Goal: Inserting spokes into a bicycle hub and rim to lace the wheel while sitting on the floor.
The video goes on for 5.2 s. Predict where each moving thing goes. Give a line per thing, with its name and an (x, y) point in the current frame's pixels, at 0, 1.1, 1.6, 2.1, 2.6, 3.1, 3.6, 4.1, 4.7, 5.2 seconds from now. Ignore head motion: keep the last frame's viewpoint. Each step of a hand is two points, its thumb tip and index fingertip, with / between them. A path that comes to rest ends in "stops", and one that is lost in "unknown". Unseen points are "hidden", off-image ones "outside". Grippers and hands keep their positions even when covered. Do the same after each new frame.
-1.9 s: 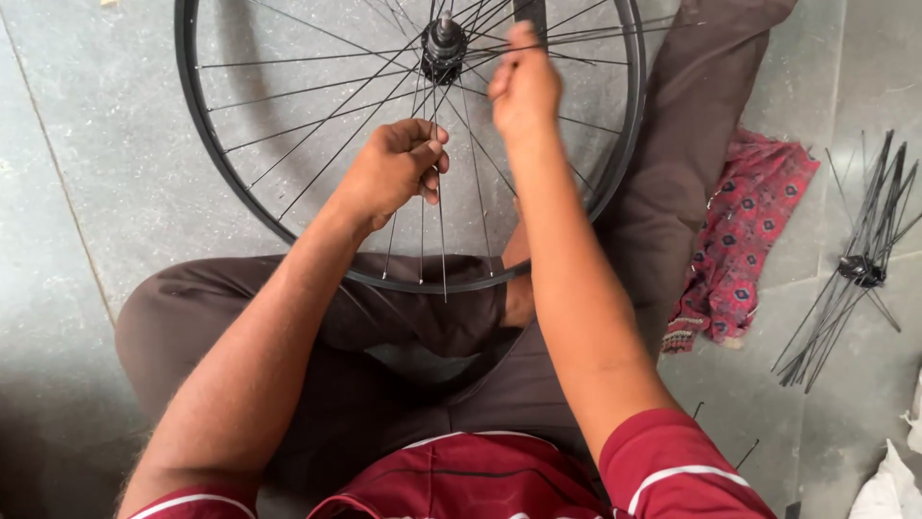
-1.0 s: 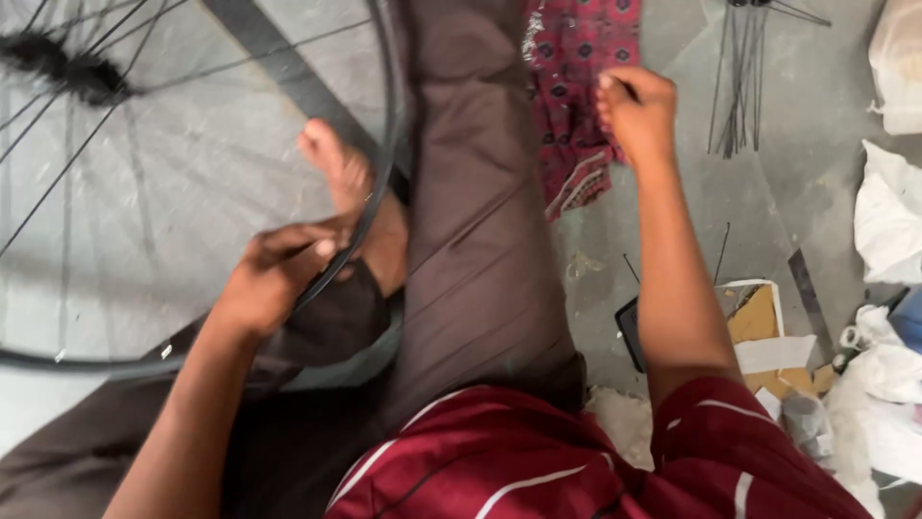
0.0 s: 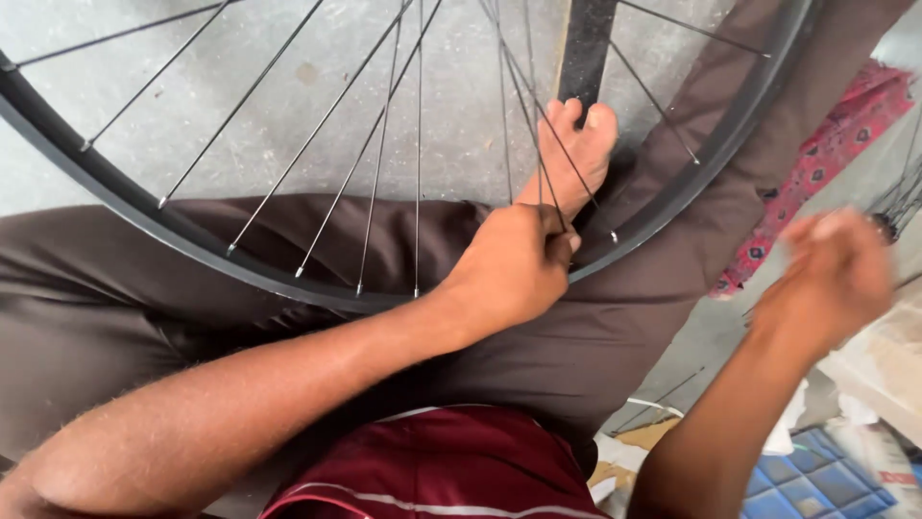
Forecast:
black spoked bicycle wheel: (389, 72) (415, 73) outside outside outside outside (398, 67) (380, 50) (369, 29) (363, 26)
left hand: (567, 241)/(560, 242) (576, 249)/(566, 251) (569, 227)/(540, 243) (561, 227)/(541, 239) (542, 212)/(497, 217) (533, 217)/(538, 211) (533, 200)/(527, 187) (530, 201)/(524, 186) (520, 206)/(520, 189) (520, 222)/(519, 207)
right hand: (817, 223)/(808, 225) (578, 269)/(585, 258) (806, 197)/(811, 193) (815, 153)/(819, 151) (600, 220)/(593, 224) (652, 234)/(654, 230) (535, 246)/(551, 246) (533, 241)/(552, 246) (532, 241)/(550, 247) (535, 231)/(548, 222)

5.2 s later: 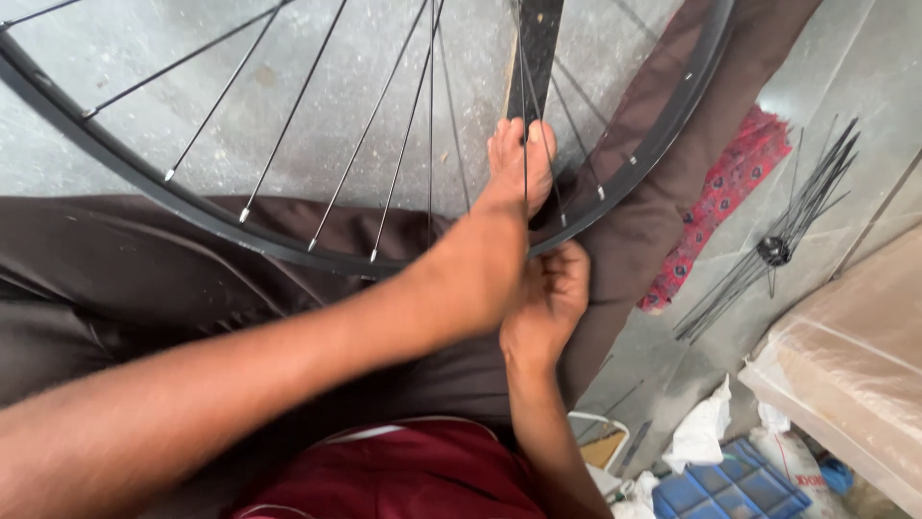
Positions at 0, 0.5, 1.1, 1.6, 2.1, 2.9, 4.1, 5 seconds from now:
black spoked bicycle wheel: (375, 61) (386, 3) outside outside outside outside outside (401, 95)
left hand: (521, 246)/(518, 232) (492, 281)/(496, 237) (491, 269)/(463, 256) (484, 273)/(478, 234) (378, 288)/(370, 271) (500, 27)/(506, 44) (521, 234)/(516, 237) (540, 210)/(540, 196)
right hand: (526, 255)/(539, 246) (503, 261)/(505, 256) (538, 282)/(556, 274) (487, 281)/(515, 263) (471, 287)/(493, 260) outside (710, 185)/(713, 185) (760, 196)/(770, 188)

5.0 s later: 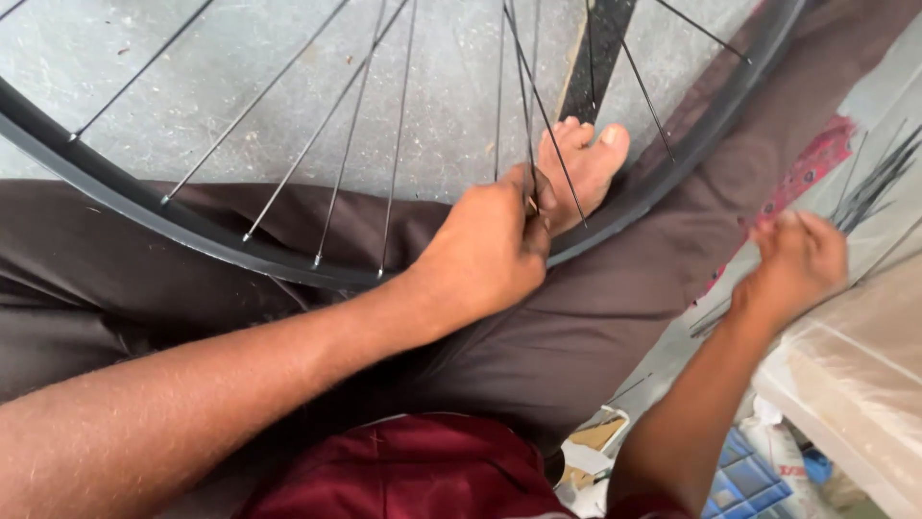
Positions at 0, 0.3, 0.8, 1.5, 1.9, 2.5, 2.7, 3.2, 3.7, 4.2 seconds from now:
black spoked bicycle wheel: (389, 69) (407, 77) (393, 81) (393, 72) (398, 76) (390, 66) (391, 68) (397, 64) (390, 37) (398, 40)
left hand: (536, 219)/(538, 202) (540, 217)/(543, 196) (536, 215)/(535, 195) (539, 227)/(525, 192) (538, 230)/(524, 194) (541, 225)/(522, 194) (535, 238)/(519, 196) (528, 230)/(525, 201) (534, 238)/(520, 197) (532, 231)/(526, 199)
right hand: (778, 220)/(790, 212) (569, 295)/(567, 283) (543, 262)/(561, 264) (573, 243)/(569, 226) (592, 234)/(580, 211) (590, 235)/(593, 214) (647, 204)/(660, 169) (682, 174)/(662, 167) (690, 165)/(672, 139) (691, 163)/(671, 151)

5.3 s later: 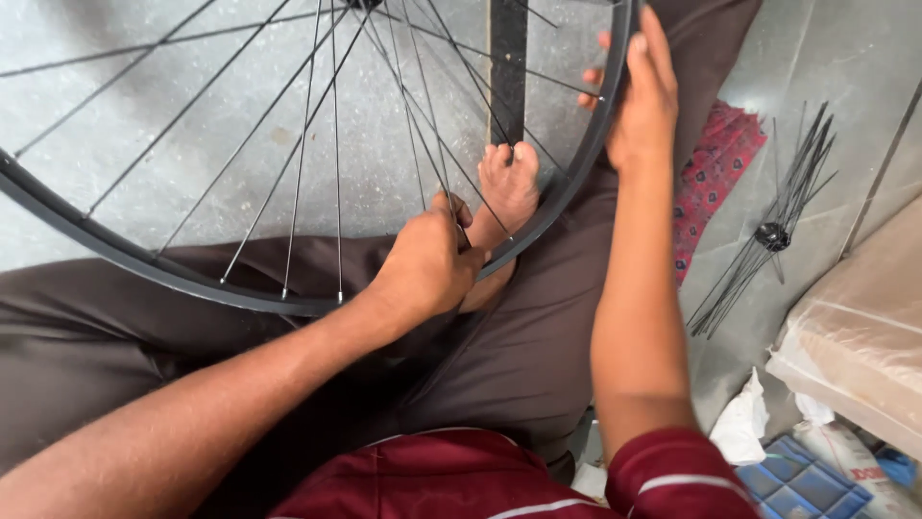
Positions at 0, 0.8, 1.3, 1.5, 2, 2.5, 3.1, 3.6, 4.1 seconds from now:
black spoked bicycle wheel: (339, 36) outside outside outside (353, 41) (311, 111) (310, 105) (297, 84) (297, 57)
left hand: (474, 253)/(458, 221) (492, 246)/(469, 215) (480, 243)/(456, 224) (472, 247)/(440, 224) (460, 245)/(448, 232) (454, 225)/(439, 209) (449, 226)/(439, 212) (450, 248)/(430, 198) (434, 245)/(411, 203)
right hand: (632, 42)/(630, 16) (727, 185)/(725, 181) (677, 143)/(678, 134) (661, 140)/(663, 135) (721, 216)/(712, 212) (463, 275)/(475, 270) (463, 270)/(475, 273) (446, 268)/(453, 255) (496, 253)/(511, 224)

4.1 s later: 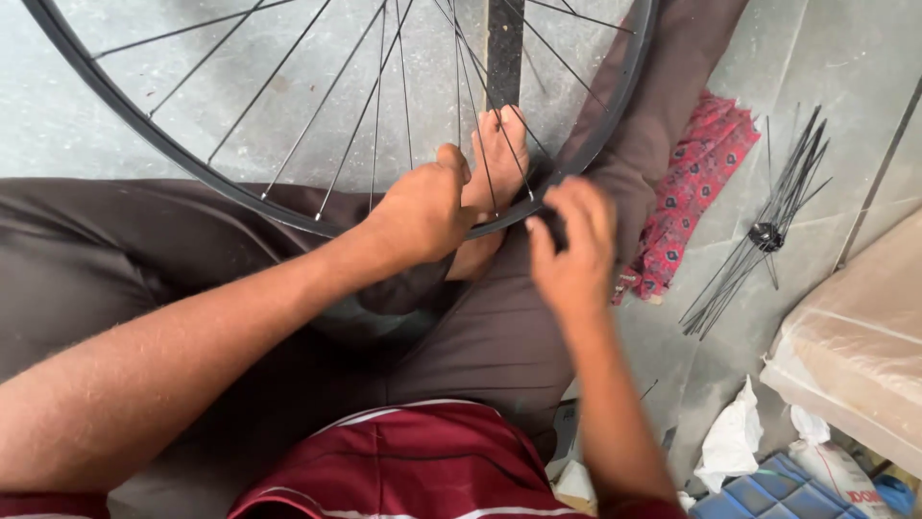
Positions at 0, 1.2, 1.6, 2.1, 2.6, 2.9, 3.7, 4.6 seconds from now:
black spoked bicycle wheel: (367, 36) outside outside outside outside outside (407, 48) (394, 70)
left hand: (470, 215)/(452, 175) (304, 204)/(297, 145) (346, 122)/(323, 109) (443, 16)/(441, 33) (524, 71)/(519, 99) (498, 190)/(498, 192) (550, 185)/(541, 187) (532, 169)/(518, 158)
right hand: (528, 223)/(544, 194) (413, 242)/(442, 229) (454, 18)/outside (462, 35)/(462, 56) (513, 199)/(505, 201) (700, 203)/(693, 201) (677, 189)/(678, 182) (594, 219)/(603, 216)

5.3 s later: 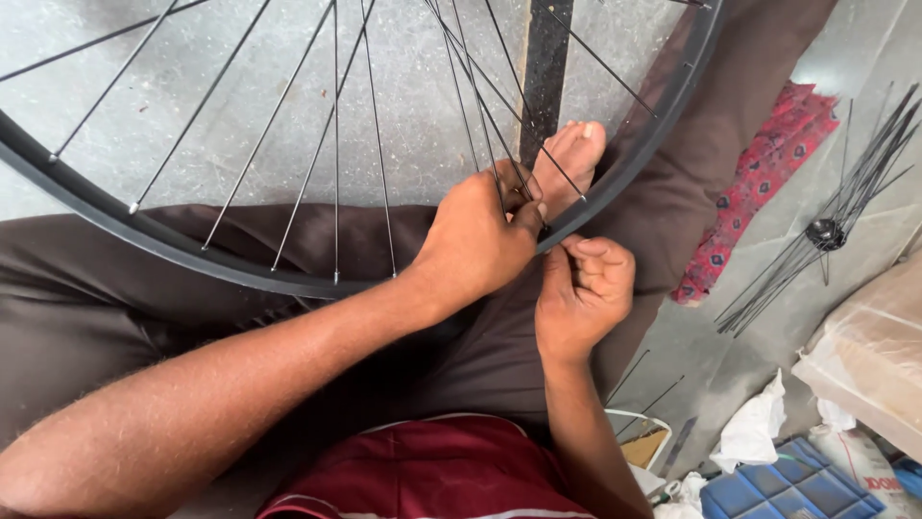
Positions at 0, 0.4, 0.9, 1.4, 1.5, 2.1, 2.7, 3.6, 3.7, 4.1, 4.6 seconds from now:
black spoked bicycle wheel: (360, 65) outside outside outside outside outside (463, 61) (380, 129) (386, 128) (392, 122) (383, 117)
left hand: (533, 213)/(522, 201) (563, 212)/(527, 202) (530, 221)/(504, 165) (518, 225)/(495, 198) (522, 224)/(498, 196) (479, 276)/(452, 267) (576, 331)/(563, 325) (506, 274)/(494, 247) (505, 273)/(494, 244) (501, 271)/(493, 240) (501, 260)/(489, 240)
right hand: (553, 244)/(583, 243) (553, 244)/(556, 232) (537, 250)/(537, 240) (725, 213)/(732, 206) (722, 195)/(729, 185) (802, 236)/(808, 231) (544, 317)/(545, 306) (530, 302)/(541, 302) (525, 301)/(537, 303) (520, 298)/(532, 303) (515, 289)/(527, 281)

